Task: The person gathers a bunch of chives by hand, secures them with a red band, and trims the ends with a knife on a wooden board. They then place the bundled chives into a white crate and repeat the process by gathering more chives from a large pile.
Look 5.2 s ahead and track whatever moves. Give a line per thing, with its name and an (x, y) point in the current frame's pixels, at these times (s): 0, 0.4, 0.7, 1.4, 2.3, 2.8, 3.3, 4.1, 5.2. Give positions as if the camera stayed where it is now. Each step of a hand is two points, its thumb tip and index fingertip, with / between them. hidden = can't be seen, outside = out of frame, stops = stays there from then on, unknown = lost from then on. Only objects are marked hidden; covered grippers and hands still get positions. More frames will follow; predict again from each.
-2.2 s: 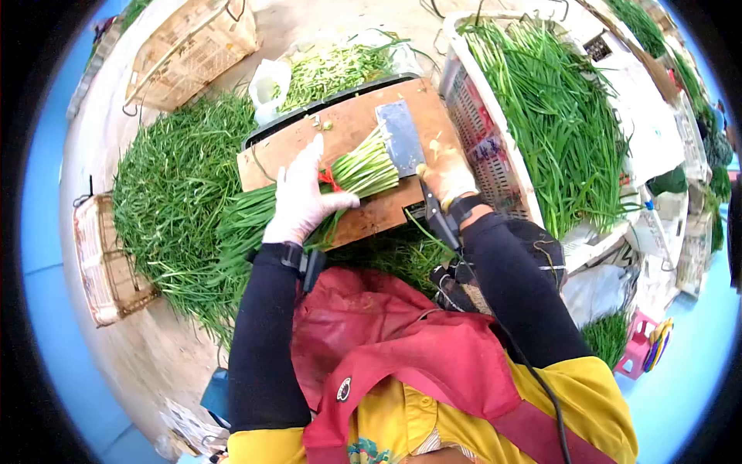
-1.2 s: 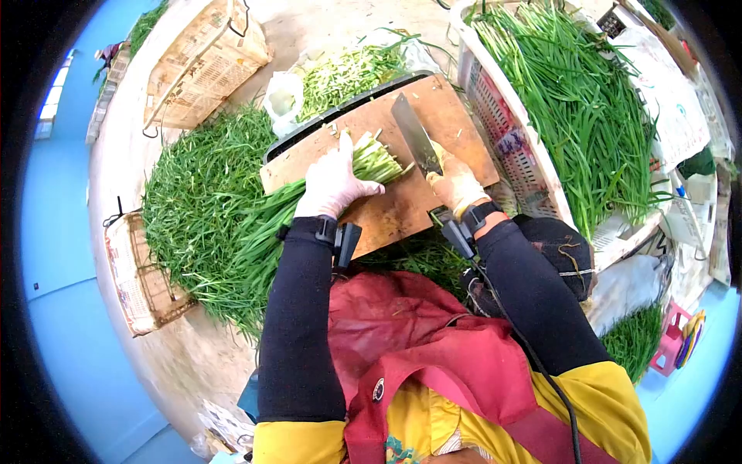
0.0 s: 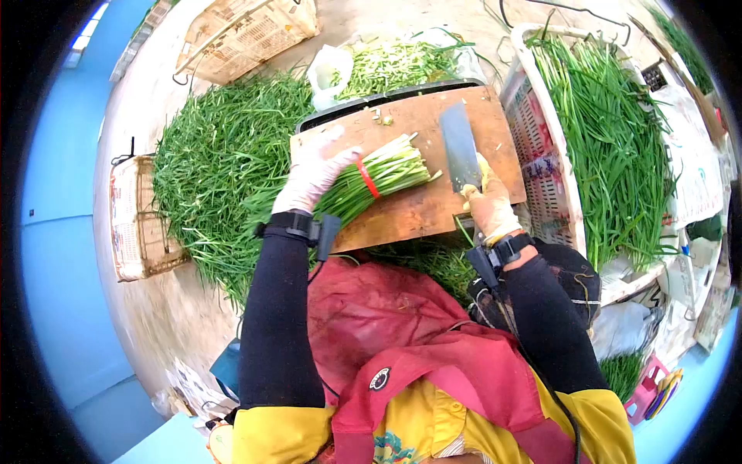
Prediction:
bunch of chives tied with a red band: (341, 198) (329, 193) (328, 195) (325, 196) (321, 202) (320, 200) (323, 200) (328, 200) (329, 202)
left hand: (356, 152)/(340, 128) (407, 184)/(384, 139) (405, 185)/(379, 133) (397, 180)/(377, 137) (372, 204)/(353, 157) (373, 203)/(354, 156) (376, 207)/(355, 157) stops
right hand: (466, 185)/(470, 156) (476, 181)/(484, 151) (414, 171)/(425, 167) (410, 174)/(419, 170) (407, 146)/(403, 138) (405, 149)/(402, 143) (422, 151)/(419, 145) (419, 145)/(421, 133) (421, 162)/(421, 160)

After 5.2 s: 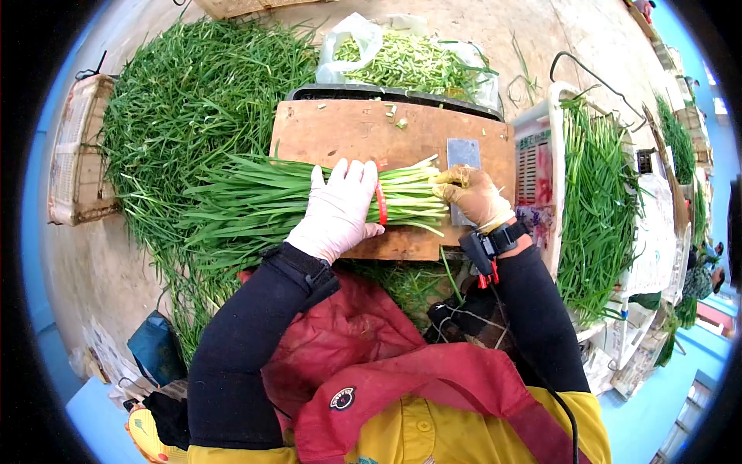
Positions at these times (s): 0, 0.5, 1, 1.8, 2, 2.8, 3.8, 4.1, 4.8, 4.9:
bunch of chives tied with a red band: (319, 201) (318, 202) (319, 201) (320, 200) (322, 200) (319, 201) (323, 201) (322, 201) (342, 205) (343, 206)
left hand: (374, 227)/(372, 161) (374, 227)/(371, 163) (374, 228)/(371, 163) (375, 224)/(371, 161) (375, 224)/(372, 161) (375, 223)/(372, 160) (376, 225)/(373, 160) (376, 225)/(372, 159) (394, 232)/(408, 154) (408, 235)/(428, 159)
right hand: (435, 186)/(434, 183) (433, 166)/(437, 172) (433, 177)/(436, 166) (459, 159)/(454, 151) (452, 164)/(450, 160) (434, 171)/(430, 166) (438, 173)/(433, 168) (435, 168)/(429, 164) (472, 230)/(495, 190) (475, 229)/(495, 188)

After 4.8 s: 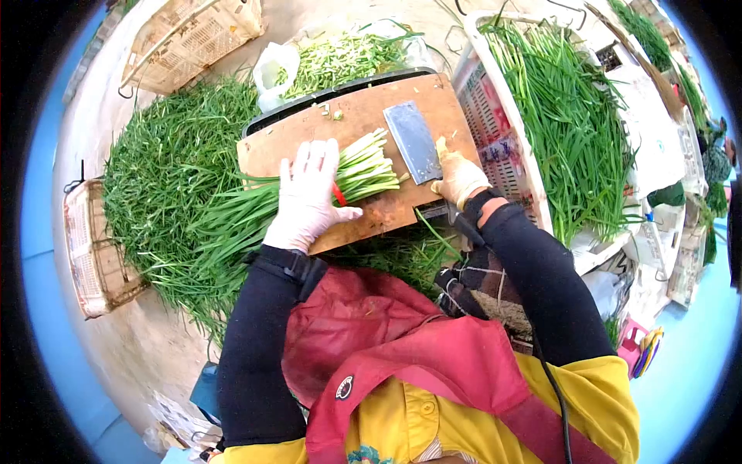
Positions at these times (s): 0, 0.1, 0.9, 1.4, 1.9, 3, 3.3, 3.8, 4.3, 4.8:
bunch of chives tied with a red band: (297, 202) (297, 202) (298, 200) (299, 200) (297, 199) (295, 205) (281, 219) (303, 243) (293, 227) (255, 216)
steel cleaver with a black handle: (415, 146) (416, 146) (402, 173) (388, 160) (365, 139) (371, 144) (386, 150) (375, 172) (389, 158) (361, 128)
left hand: (353, 209)/(333, 139) (367, 207)/(351, 135) (379, 190)/(358, 152) (379, 187)/(359, 153) (361, 158)/(357, 150) (321, 200)/(296, 138) (324, 228)/(293, 166) (335, 253)/(307, 192) (312, 242)/(283, 178) (251, 224)/(242, 187)
right hand: (436, 181)/(444, 137) (439, 180)/(444, 134) (436, 218)/(425, 163) (422, 206)/(407, 158) (388, 175)/(384, 158) (402, 175)/(383, 131) (411, 172)/(396, 131) (397, 210)/(394, 177) (425, 172)/(411, 155) (396, 109)/(388, 105)

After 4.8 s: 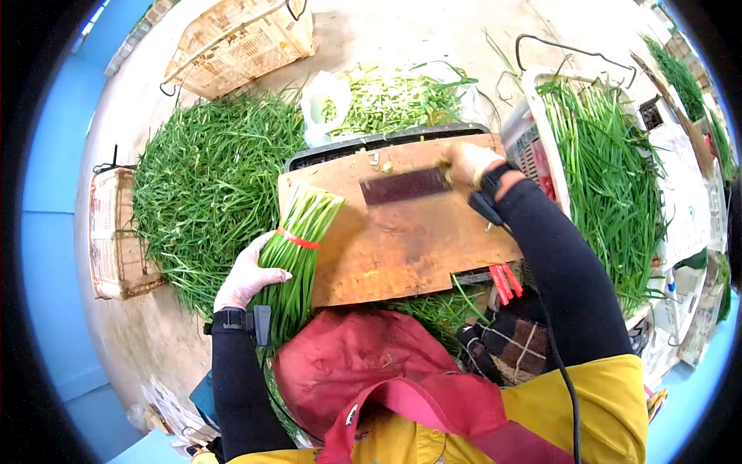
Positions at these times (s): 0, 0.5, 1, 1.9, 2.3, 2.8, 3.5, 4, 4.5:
bunch of chives tied with a red band: (292, 264) (270, 236) (407, 393) (404, 407) (403, 426) (397, 444) (385, 459) outside outside
steel cleaver with a black handle: (409, 186) (427, 183) (423, 173) stops
left hand: (288, 274)/(281, 231) (232, 248)/(224, 194) (368, 377)/(356, 318) (376, 434)/(386, 344) (398, 445)/(372, 372) outside/(353, 387) outside/(332, 403) outside/(334, 429) outside/(343, 436)
right hand: (448, 172)/(440, 165) (438, 209)/(444, 171) (432, 453)/(427, 382) (420, 438)/(443, 422) unknown

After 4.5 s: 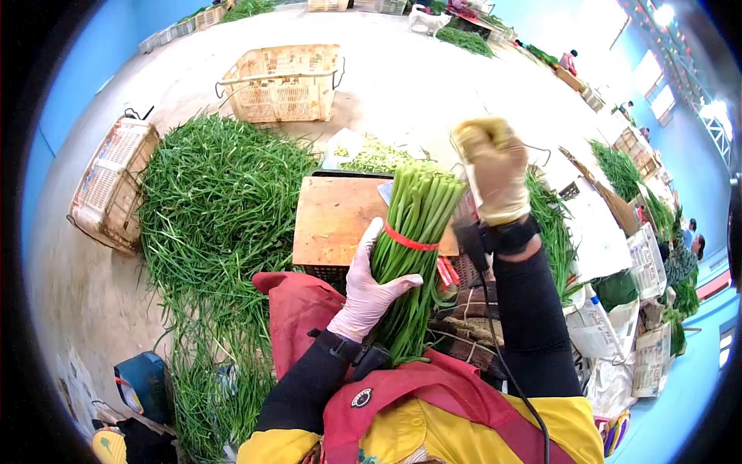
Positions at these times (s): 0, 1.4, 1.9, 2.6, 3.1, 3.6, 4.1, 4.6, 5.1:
bunch of chives tied with a red band: (408, 264) (417, 262) (484, 226) (478, 286) (440, 252) (335, 340) (342, 374) (340, 371) (334, 377)
left hand: (420, 278)/(378, 220) (424, 284)/(388, 236) (461, 273)/(475, 186) (459, 317)/(467, 262) (426, 274)/(420, 230) (333, 345)/(324, 307) (339, 379)/(337, 358) (329, 377)/(333, 361) (322, 376)/(329, 363)
right hand: (470, 128)/(466, 131) (567, 199)/(559, 202) (513, 243)/(524, 191) (648, 273)/(618, 224) (551, 217)/(530, 203) (451, 261)/(439, 244) (397, 317)/(389, 313) (392, 300)/(388, 304) (387, 317)/(376, 316)

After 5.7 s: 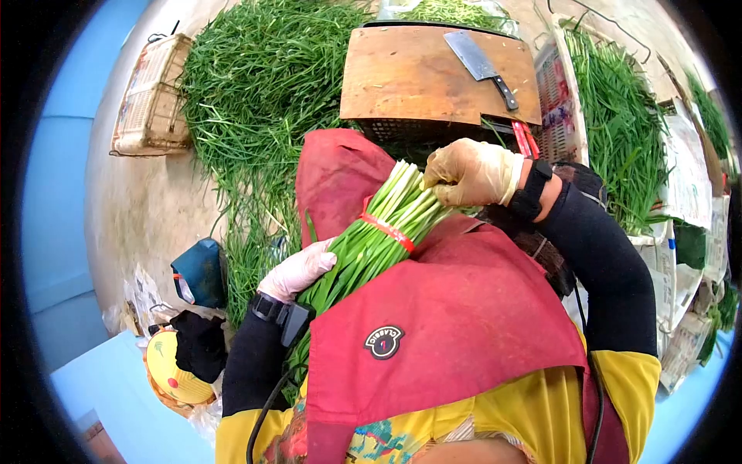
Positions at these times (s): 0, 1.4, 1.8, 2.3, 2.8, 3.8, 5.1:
bunch of chives tied with a red band: (359, 255) (361, 253) (362, 255) (348, 266) (363, 258) (328, 60) (354, 89)
steel cleaver with a black handle: (475, 60) (475, 60) (475, 60) (475, 60) (475, 60) (475, 57) (406, 73)
left hand: (336, 258)/(363, 235) (335, 257)/(358, 238) (336, 252)/(360, 238) (327, 233)/(356, 238) (341, 268)/(363, 241) (329, 83)/(333, 29) (353, 107)/(356, 63)
right hand: (443, 191)/(433, 184) (426, 184)/(420, 170) (424, 187)/(421, 176) (383, 250)/(371, 240) (441, 161)/(433, 165) (507, 98)/(507, 81) (433, 101)/(432, 89)

